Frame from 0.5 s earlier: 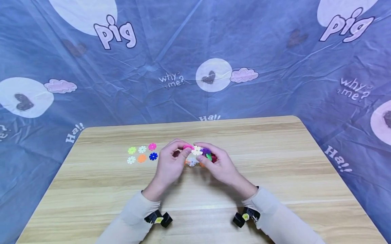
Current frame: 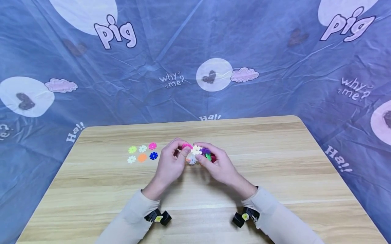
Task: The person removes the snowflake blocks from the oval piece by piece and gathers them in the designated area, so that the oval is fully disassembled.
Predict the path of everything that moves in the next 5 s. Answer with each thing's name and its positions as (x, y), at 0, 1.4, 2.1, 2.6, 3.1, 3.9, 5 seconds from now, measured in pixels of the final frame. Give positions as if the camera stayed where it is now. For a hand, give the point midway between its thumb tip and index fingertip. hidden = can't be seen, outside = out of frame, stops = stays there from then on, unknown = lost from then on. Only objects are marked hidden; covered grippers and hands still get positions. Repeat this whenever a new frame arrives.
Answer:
pink snowflake block: (187, 146) (165, 142) (162, 144) stops
white snowflake block: (196, 150) (198, 150) (198, 150) (198, 151) (197, 152) (195, 155) (183, 150)
purple snowflake block: (205, 152) (207, 151) (207, 152) (208, 153) (206, 154) (204, 155) (191, 151)
green snowflake block: (208, 157) (210, 157) (210, 157) (210, 158) (209, 159) (207, 161) (197, 153)
left hand: (194, 149) (166, 141) (162, 144) (162, 146) (171, 147) (193, 157) (190, 154)

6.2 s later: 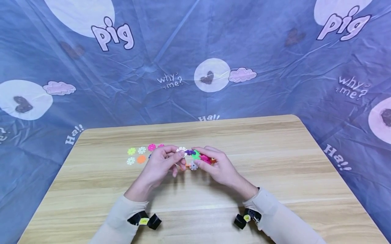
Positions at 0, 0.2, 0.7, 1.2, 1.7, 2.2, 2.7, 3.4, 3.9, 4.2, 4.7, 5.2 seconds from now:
white snowflake block: (181, 151) (182, 152) (181, 152) (180, 151) (177, 153) (168, 150) (161, 150) (162, 155) (163, 157) stops
left hand: (188, 156) (188, 157) (187, 156) (187, 155) (182, 156) (171, 152) (162, 152) (162, 156) (164, 157) (163, 157) (170, 153) (188, 160)

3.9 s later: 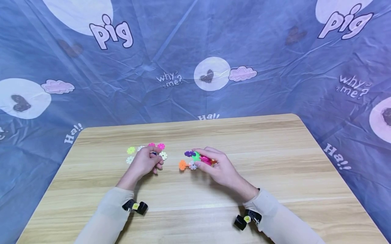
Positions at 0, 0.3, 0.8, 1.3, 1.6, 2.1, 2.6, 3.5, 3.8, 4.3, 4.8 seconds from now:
purple snowflake block: (189, 154) (189, 154) (189, 154) (187, 156) (186, 157) (182, 155) (183, 154) (183, 155) (182, 155) (176, 155) (169, 156)
left hand: (163, 156) (163, 156) (169, 152) (187, 159) (188, 160) (184, 158) (188, 159) (190, 159) (189, 159) (181, 157) (173, 157)

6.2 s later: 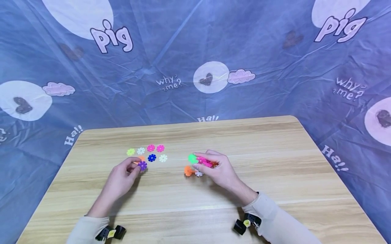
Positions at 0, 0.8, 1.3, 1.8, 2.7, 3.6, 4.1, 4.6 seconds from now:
left hand: (142, 167) (137, 172) (138, 171) (149, 166) (189, 161) stops

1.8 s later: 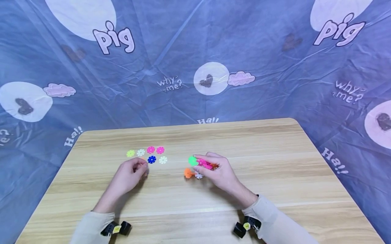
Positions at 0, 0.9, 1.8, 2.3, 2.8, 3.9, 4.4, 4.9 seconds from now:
green snowflake block: (192, 161) (192, 161) (188, 159) (188, 160) (186, 157) (182, 161) (177, 165) (160, 169)
pink snowflake block: (200, 163) (200, 163) (196, 161) (194, 159) (195, 158) (192, 163) stops
left hand: (149, 168) (189, 162) (190, 161) (191, 161) (191, 163) (187, 166) (180, 169) (162, 173)

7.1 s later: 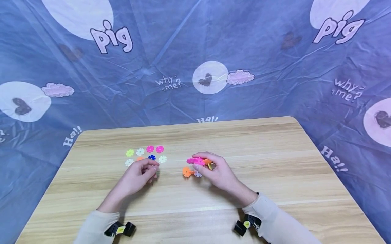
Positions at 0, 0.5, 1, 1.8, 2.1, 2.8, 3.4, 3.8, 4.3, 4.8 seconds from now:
pink snowflake block: (191, 161) (192, 160) (190, 160) (188, 161) (188, 160) (186, 160) (184, 160) (183, 160) (180, 164) (169, 165)
left hand: (160, 169) (180, 165) (191, 164) (188, 164) (191, 164) (192, 163) (191, 164) (189, 165) (183, 167) (171, 165)

